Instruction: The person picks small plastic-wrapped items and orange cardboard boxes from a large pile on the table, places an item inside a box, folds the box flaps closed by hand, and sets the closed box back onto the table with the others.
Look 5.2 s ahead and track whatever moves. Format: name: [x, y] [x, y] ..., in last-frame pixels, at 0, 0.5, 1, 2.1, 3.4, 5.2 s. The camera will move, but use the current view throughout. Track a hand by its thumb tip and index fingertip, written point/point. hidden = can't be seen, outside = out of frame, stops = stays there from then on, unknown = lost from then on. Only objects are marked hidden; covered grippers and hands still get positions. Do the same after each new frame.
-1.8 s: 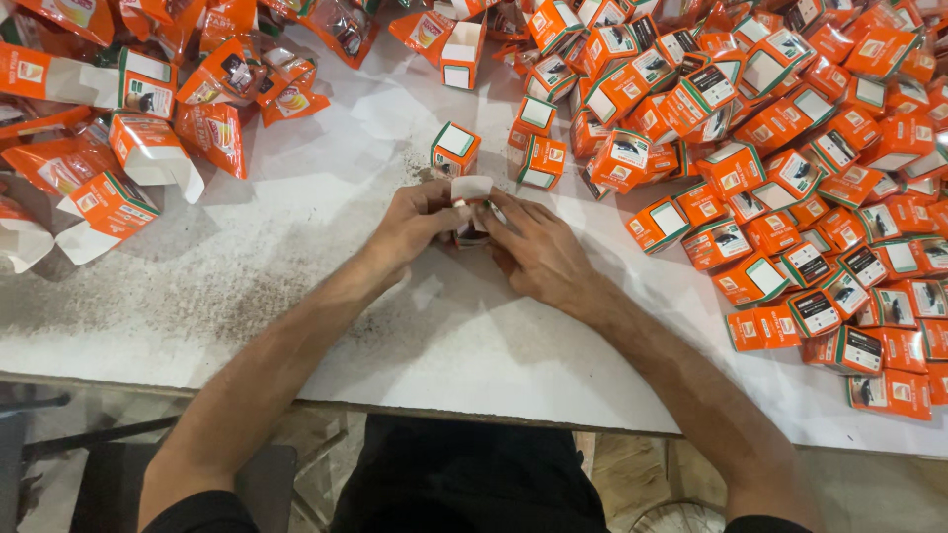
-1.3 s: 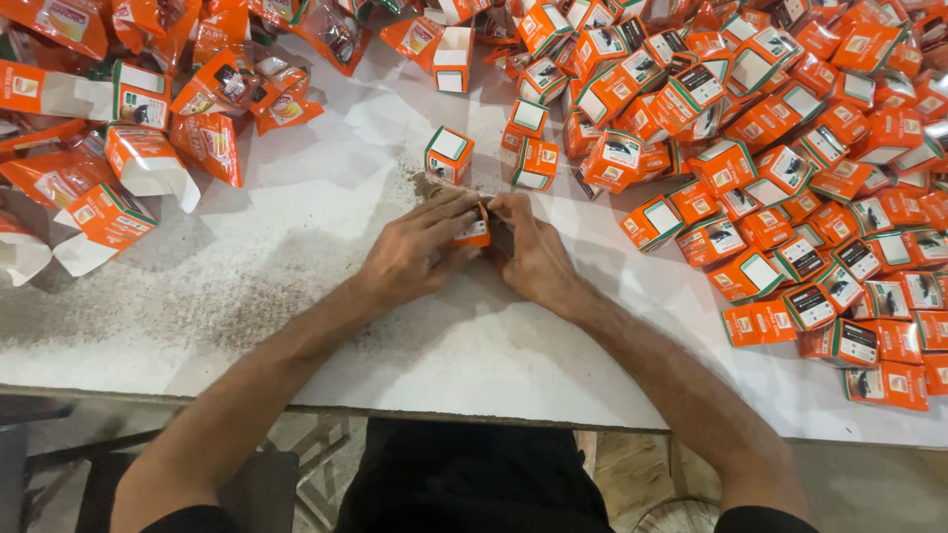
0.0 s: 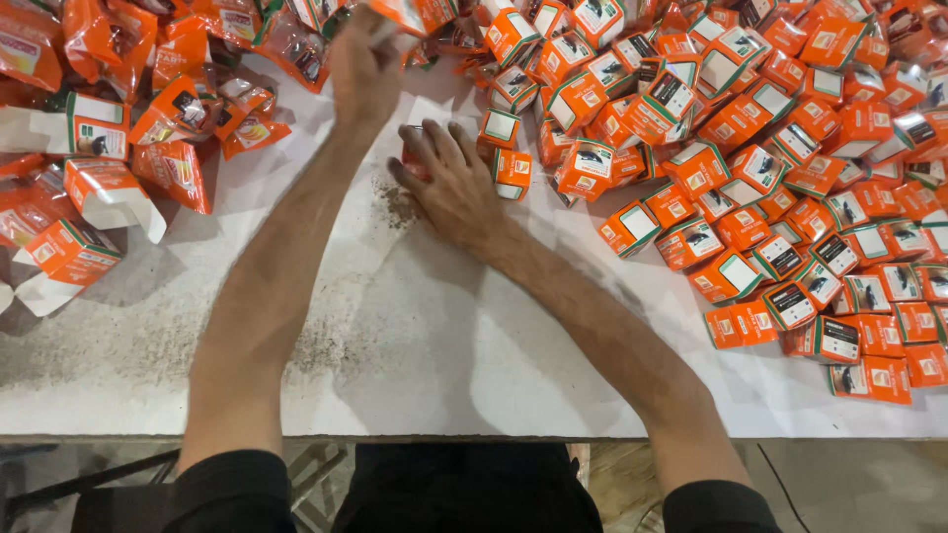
closed orange cardboard box: [421, 160] [657, 140] [576, 233] stops
orange cardboard box: [410, 13] [391, 137] [439, 209] [456, 232] [435, 221] hidden
left hand: [389, 26]/outside [389, 144]/[387, 121] [428, 44]/[408, 30] [438, 242]/[438, 213] [430, 202]/[432, 190] unknown
right hand: [410, 191]/[398, 160] [448, 164]/[457, 114] [441, 236]/[446, 190] [445, 252]/[455, 210] [452, 251]/[445, 214] [454, 188]/[469, 143]

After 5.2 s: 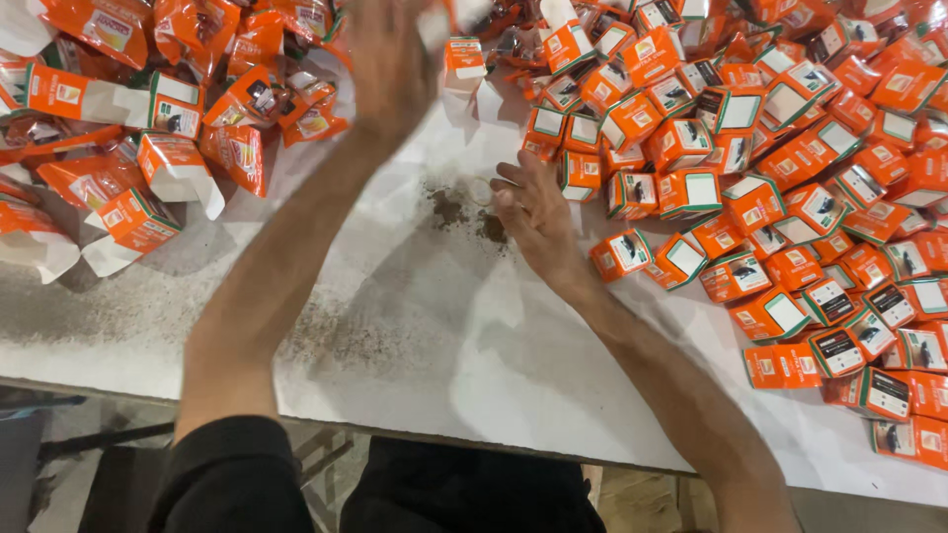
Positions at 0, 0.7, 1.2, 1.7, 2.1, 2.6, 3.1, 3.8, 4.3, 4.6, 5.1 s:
orange cardboard box: hidden [486, 206] [479, 215] [476, 217] [476, 221] [484, 225] [490, 221] [490, 224] [481, 223] [472, 221] [484, 224]
orange plastic-wrapped item: hidden hidden [406, 176] [417, 202] [434, 205] [462, 197] [463, 195] [470, 206] [464, 203] hidden hidden
orange plastic-wrapped item: hidden [368, 129] [383, 135] stops
right hand: [501, 196]/[520, 153] [481, 230]/[495, 185] [476, 243]/[496, 200] [475, 245]/[494, 199] [479, 249]/[490, 208] [488, 251]/[489, 215] [488, 247]/[496, 215] [488, 250]/[500, 196] [484, 244]/[486, 201] [489, 247]/[481, 214] [492, 247]/[510, 208]

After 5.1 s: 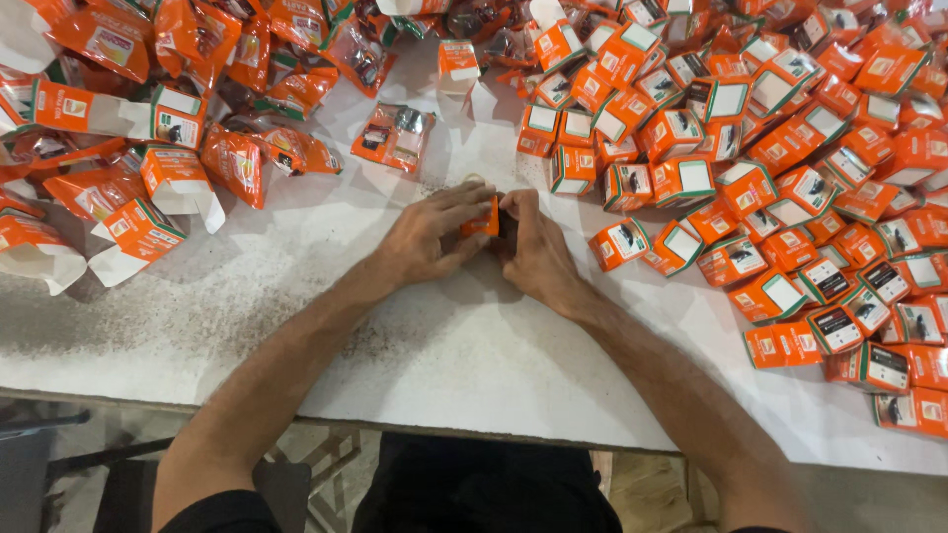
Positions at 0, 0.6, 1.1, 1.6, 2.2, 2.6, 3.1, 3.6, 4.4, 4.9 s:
orange cardboard box: [458, 67] [458, 67] [462, 61] [483, 201] [497, 198] [512, 213] [503, 207] [488, 206] [495, 206] [503, 209]
orange plastic-wrapped item: [394, 138] [394, 138] [394, 138] [390, 130] [455, 199] [499, 212] [495, 198] [478, 190] hidden hidden
left hand: [475, 239]/[485, 208] [483, 244]/[478, 223] [471, 77]/outside [457, 138]/[444, 154] [448, 223]/[442, 208] [483, 230]/[501, 200] [483, 184]/[474, 164] [475, 184]/[479, 182] [478, 214]/[493, 188] [485, 227]/[489, 211]
right hand: [493, 242]/[509, 202] [498, 245]/[497, 199] [483, 226]/[483, 175] [498, 229]/[500, 171] [487, 233]/[495, 193] [493, 232]/[495, 192] [494, 231]/[499, 185] [500, 234]/[494, 185] [503, 235]/[522, 179] [497, 234]/[518, 181]

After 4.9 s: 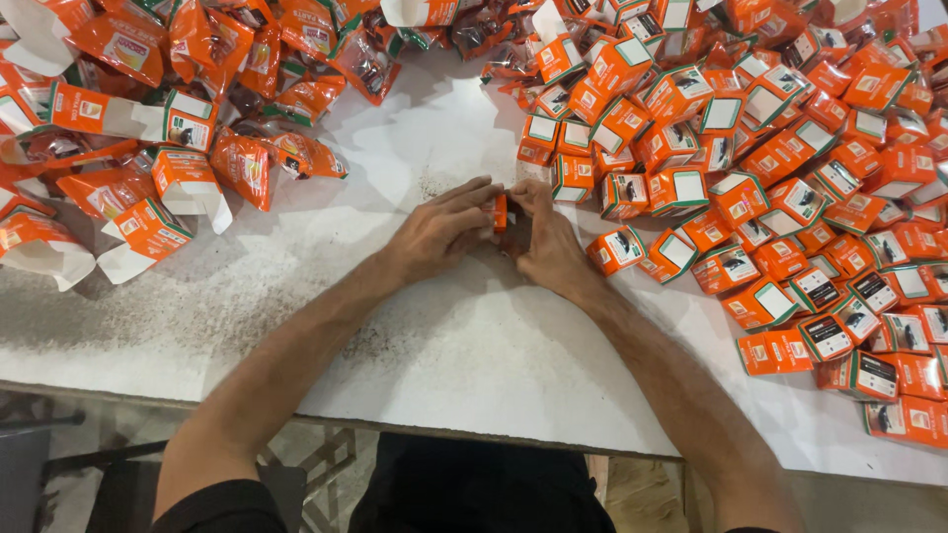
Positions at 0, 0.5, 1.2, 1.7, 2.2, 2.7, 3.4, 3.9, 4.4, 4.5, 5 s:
orange cardboard box: [502, 216] [592, 93] hidden hidden hidden hidden hidden hidden hidden hidden hidden
orange cardboard box: [188, 184] [188, 184] [473, 223] [485, 206] [479, 224] [497, 234] [490, 230] [481, 228] [476, 225] [483, 226] [495, 226]
orange plastic-wrapped item: [308, 154] [308, 154] [308, 154] [358, 187] [395, 211] [478, 213] [472, 222] hidden hidden hidden hidden
left hand: [484, 233]/[488, 218] [411, 176]/[398, 142] [434, 232]/[445, 211] [375, 168]/[378, 109] [388, 238]/[409, 189] [463, 232]/[463, 193] [477, 216]/[467, 188] [472, 213]/[465, 212] [467, 211]/[475, 195] [469, 220]/[480, 197] [476, 242]/[480, 227]
right hand: [497, 240]/[518, 189] [540, 165]/[595, 115] [503, 228]/[485, 195] [484, 235]/[504, 177] [479, 251]/[483, 205] [479, 254]/[484, 218] [481, 254]/[484, 209] [488, 250]/[487, 204] [489, 251]/[489, 218] [490, 250]/[497, 219] [490, 249]/[504, 212]

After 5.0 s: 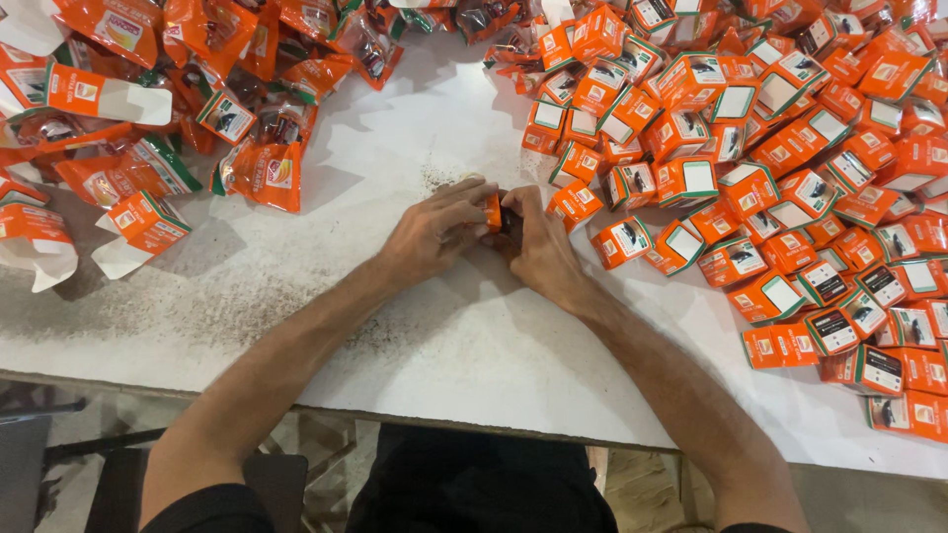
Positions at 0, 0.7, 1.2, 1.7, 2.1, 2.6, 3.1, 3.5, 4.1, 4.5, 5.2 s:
closed orange cardboard box: [622, 241] [622, 241] [632, 235] [634, 226] stops
orange cardboard box: [499, 216] [753, 59] hidden hidden hidden hidden hidden hidden hidden hidden hidden
left hand: [479, 232]/[484, 217] [455, 208]/[456, 175] [457, 218]/[455, 181] [458, 221]/[455, 185] [454, 207]/[442, 172] [458, 202]/[445, 177] [452, 199]/[443, 176] [446, 195]/[441, 175] [461, 203]/[457, 174] [461, 204]/[465, 183] [456, 200]/[449, 174]
right hand: [494, 239]/[509, 202] [597, 146]/[672, 86] [512, 233]/[516, 190] [520, 216]/[525, 188] stops

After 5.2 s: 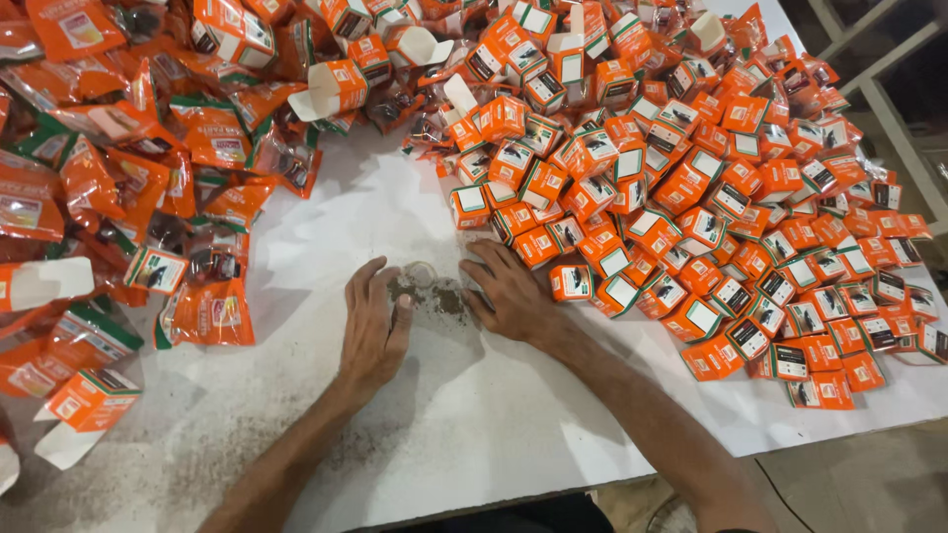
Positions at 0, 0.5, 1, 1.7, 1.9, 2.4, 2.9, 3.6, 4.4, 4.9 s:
orange plastic-wrapped item: [207, 312] [207, 312] [207, 312] [207, 312] [207, 312] [207, 312] [327, 300] [445, 309] [436, 300] hidden
orange cardboard box: [332, 90] [332, 90] [332, 90] [332, 90] [356, 94] [434, 273] [436, 293] [459, 301] [437, 301] [444, 302]
left hand: [408, 297]/[396, 271] [434, 314]/[418, 273] [441, 315]/[428, 267] [356, 112]/[322, 40] [388, 113]/[349, 44] [313, 302]/[326, 252] [346, 311]/[332, 293] [444, 315]/[441, 302] [422, 296]/[426, 286] [434, 305]/[441, 283]
right hand: [466, 295]/[464, 265] [458, 323]/[449, 280] [440, 341]/[428, 291] [438, 304]/[439, 265] [440, 301]/[442, 259] [435, 304]/[432, 262] [442, 327]/[443, 280] [449, 336]/[459, 297] [456, 327]/[445, 296] [456, 324]/[458, 289]

